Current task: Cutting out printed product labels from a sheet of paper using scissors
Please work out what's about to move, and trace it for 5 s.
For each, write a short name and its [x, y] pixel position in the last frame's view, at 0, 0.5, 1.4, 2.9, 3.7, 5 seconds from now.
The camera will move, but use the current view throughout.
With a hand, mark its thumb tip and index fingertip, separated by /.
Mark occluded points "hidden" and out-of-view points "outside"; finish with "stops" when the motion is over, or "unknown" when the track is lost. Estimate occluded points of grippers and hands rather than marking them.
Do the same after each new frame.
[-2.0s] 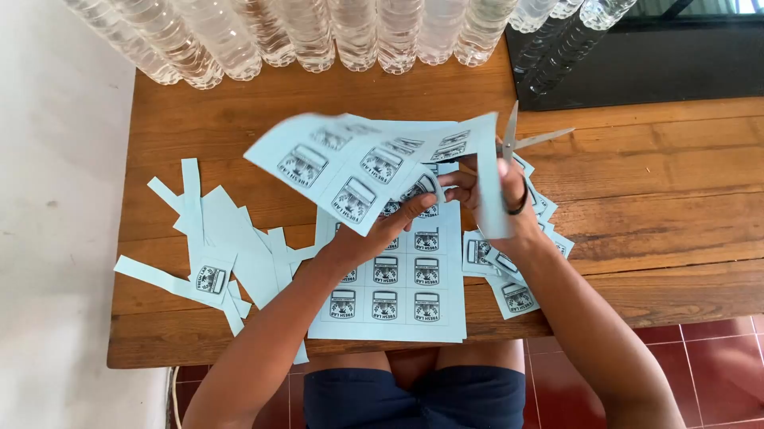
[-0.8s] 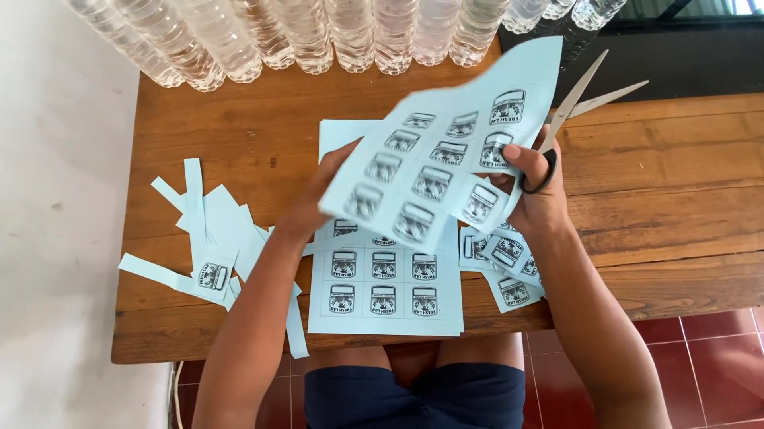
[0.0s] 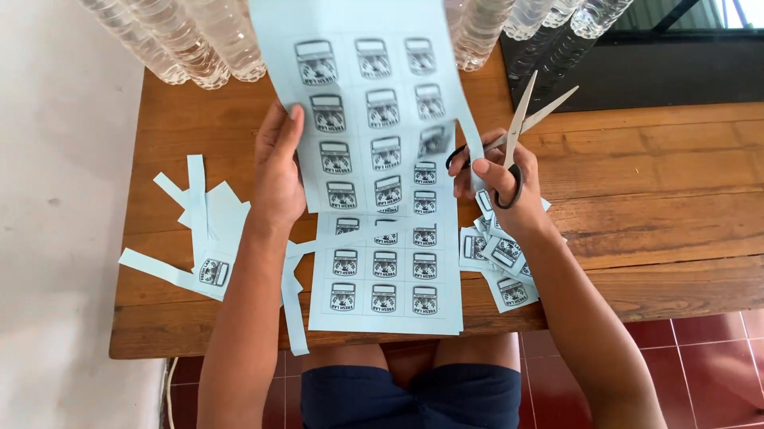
black-handled scissors: [513, 133] [434, 201] [438, 209] [441, 200] [440, 209] [439, 315]
partly cut blue label sheet: [376, 107] [342, 122] [391, 127] [391, 124] [389, 133] [389, 252]
left hand: [297, 107]/[306, 81] [262, 114]/[265, 76] [323, 124]/[331, 95] [389, 174]/[366, 131] [388, 178]/[372, 145] [400, 327]/[364, 249]
right hand: [477, 162]/[472, 149] [430, 251]/[413, 236] [435, 271]/[432, 250] [419, 247]/[433, 228] [425, 262]/[438, 240] [413, 333]/[413, 317]

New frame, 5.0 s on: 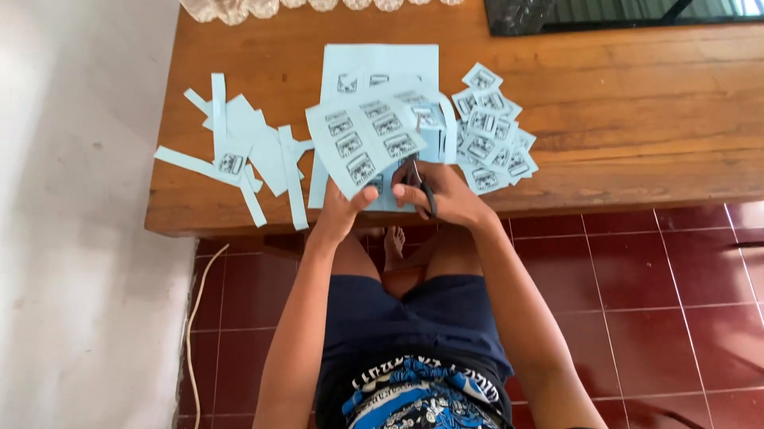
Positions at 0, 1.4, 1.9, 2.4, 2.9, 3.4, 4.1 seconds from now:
black-handled scissors: [418, 179] [418, 173] [420, 234] [418, 273] [414, 252] [412, 255] [414, 246]
partly cut blue label sheet: [376, 129] [377, 124] [383, 154] [385, 174] [395, 187] [393, 189] [386, 188]
left hand: [384, 190]/[356, 136] [371, 141]/[376, 153] [360, 214]/[379, 233] [360, 234]/[376, 241] [368, 250]/[383, 255] [365, 258]/[378, 260] [374, 254]/[386, 247]
right hand: [394, 191]/[396, 186] [392, 206]/[395, 194] [399, 261]/[396, 258] [398, 290]/[400, 292] [390, 268]/[394, 271] [383, 266]/[392, 270] [389, 256]/[396, 267]

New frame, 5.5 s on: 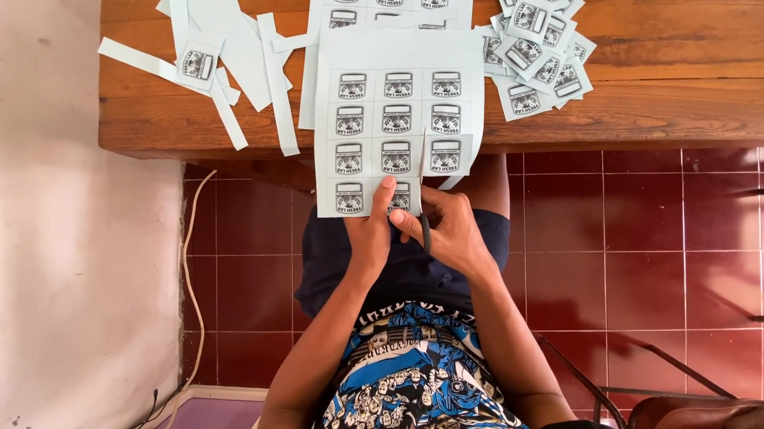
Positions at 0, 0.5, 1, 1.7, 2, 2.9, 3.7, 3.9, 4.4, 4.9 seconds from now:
black-handled scissors: [423, 193] [421, 191] [417, 190] [417, 189] [419, 189] [438, 58] [443, 65] [443, 63] [445, 59] [440, 55]
partly cut blue label sheet: [398, 118] [392, 117] [389, 117] [390, 116] [394, 117] outside outside outside outside outside
left hand: [393, 178]/[383, 163] [391, 176]/[383, 163] [386, 180]/[374, 160] [389, 180]/[368, 154] [390, 181]/[370, 156] [407, 69]/[398, 43] [406, 74]/[394, 39] [407, 59]/[399, 23] [409, 52]/[407, 26] [397, 67]/[386, 37]
right hand: [387, 210]/[398, 221] [389, 209]/[395, 218] [386, 211]/[394, 220] [387, 210]/[397, 223] [388, 206]/[396, 221] [398, 88]/[416, 103] [407, 90]/[431, 101] [406, 84]/[432, 98] [403, 82]/[433, 97] [391, 89]/[428, 96]

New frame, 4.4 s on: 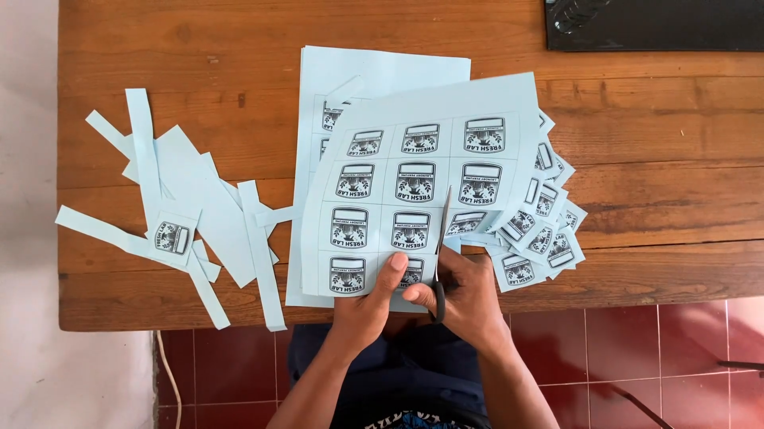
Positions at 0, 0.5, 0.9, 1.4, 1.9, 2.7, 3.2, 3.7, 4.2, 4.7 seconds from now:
black-handled scissors: [438, 256] [433, 259] [426, 268] [416, 299] [495, 254] [491, 259] [492, 280] [480, 276] [487, 271] [488, 266]
partly cut blue label sheet: [417, 179] [410, 177] [389, 201] [357, 209] [370, 202] [381, 192] [386, 213] [360, 230] [351, 205] [307, 183]
left hand: [402, 255]/[398, 225] [388, 253]/[376, 219] [367, 257]/[364, 238] [349, 265]/[344, 246] [367, 275]/[369, 262] [354, 327]/[358, 278] [232, 332]/[313, 259] [289, 246]/[312, 215] [296, 200]/[297, 208] [250, 176]/[244, 178]
right hand: [396, 289]/[426, 288] [384, 308]/[421, 292] [390, 306]/[407, 292] [400, 354]/[402, 321] [432, 258]/[455, 237] [429, 273]/[441, 234] [435, 280]/[453, 266] [423, 280]/[431, 253] [423, 275]/[436, 255] [433, 269]/[445, 249]

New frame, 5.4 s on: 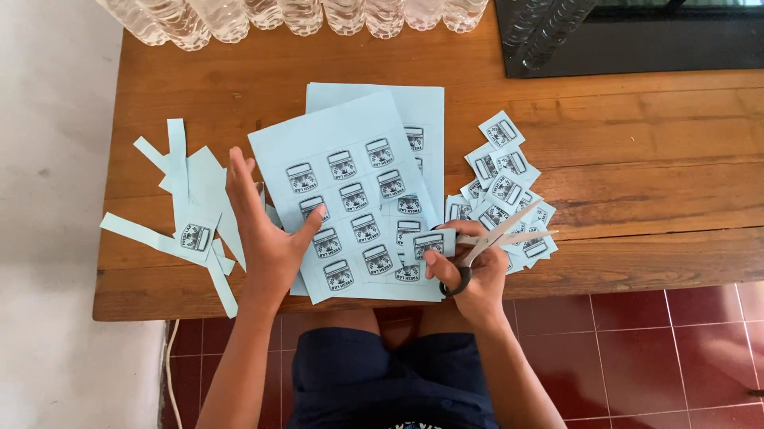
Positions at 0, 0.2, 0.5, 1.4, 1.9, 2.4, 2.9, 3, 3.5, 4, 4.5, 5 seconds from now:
black-handled scissors: [483, 243] [458, 206] [412, 129] [437, 121] [421, 138] [397, 157] [398, 157] [398, 156] [399, 157] [399, 157] [404, 145] [439, 121]
small blue Fresh Lab label: [429, 245] [414, 222] [398, 148] [378, 130] [354, 112] [357, 120] [360, 123] [359, 123] [359, 121] [361, 124] [358, 123] [367, 131]
left hand: [318, 203]/[233, 150] [345, 197]/[332, 157] [391, 160]/[387, 160] [389, 153]/[391, 149] [372, 134]/[374, 141] [374, 139]/[372, 153] [377, 144]/[374, 157] [376, 143]/[373, 156] [376, 144]/[374, 157] [378, 147]/[376, 157] [373, 145]/[373, 155] [380, 144]/[382, 151]
right hand: [427, 255]/[440, 235] [413, 233]/[421, 202] [401, 165]/[396, 130] [397, 150]/[405, 127] [386, 165]/[394, 143] [373, 182]/[386, 177] [374, 183]/[392, 180] [373, 180]/[393, 178] [376, 182]/[392, 181] [374, 182]/[387, 184] [376, 172]/[389, 176] [391, 156]/[402, 139]

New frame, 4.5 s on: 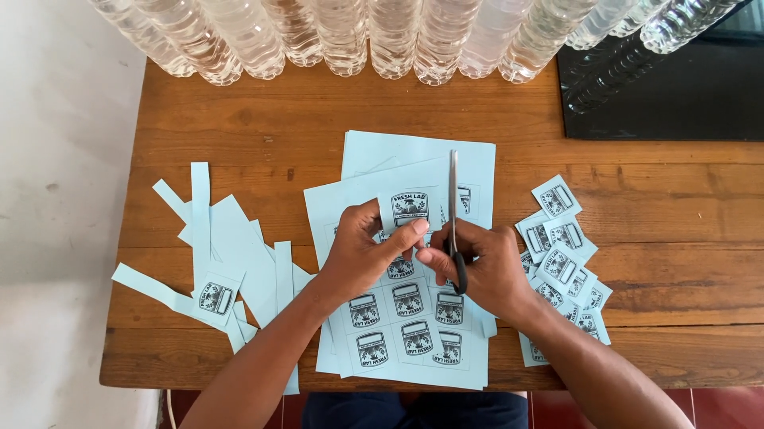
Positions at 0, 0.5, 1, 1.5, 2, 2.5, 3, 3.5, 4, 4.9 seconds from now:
black-handled scissors: [452, 224] [495, 202] [533, 199] [578, 213] [544, 200] [468, 220] [457, 206] [461, 206] [482, 185] [503, 207]
small blue Fresh Lab label: [409, 209] [419, 218] [462, 222] [561, 266] [557, 270] hidden hidden hidden hidden hidden
left hand: [421, 227]/[418, 236] [432, 234]/[430, 234] [441, 246]/[433, 248] [458, 260]/[453, 264] [433, 231]/[432, 234] [405, 251]/[410, 251] [520, 362]/[499, 346] [510, 336]/[488, 329] [408, 205]/[401, 174] [402, 178]/[393, 161]
right hand: [421, 253]/[433, 256] [438, 235]/[450, 215] [472, 221]/[490, 201] [557, 250]/[567, 239] [518, 241]/[533, 214] [471, 251]/[474, 214] [467, 237]/[467, 206] [461, 236]/[471, 207] [473, 219]/[484, 189] [472, 234]/[490, 194]

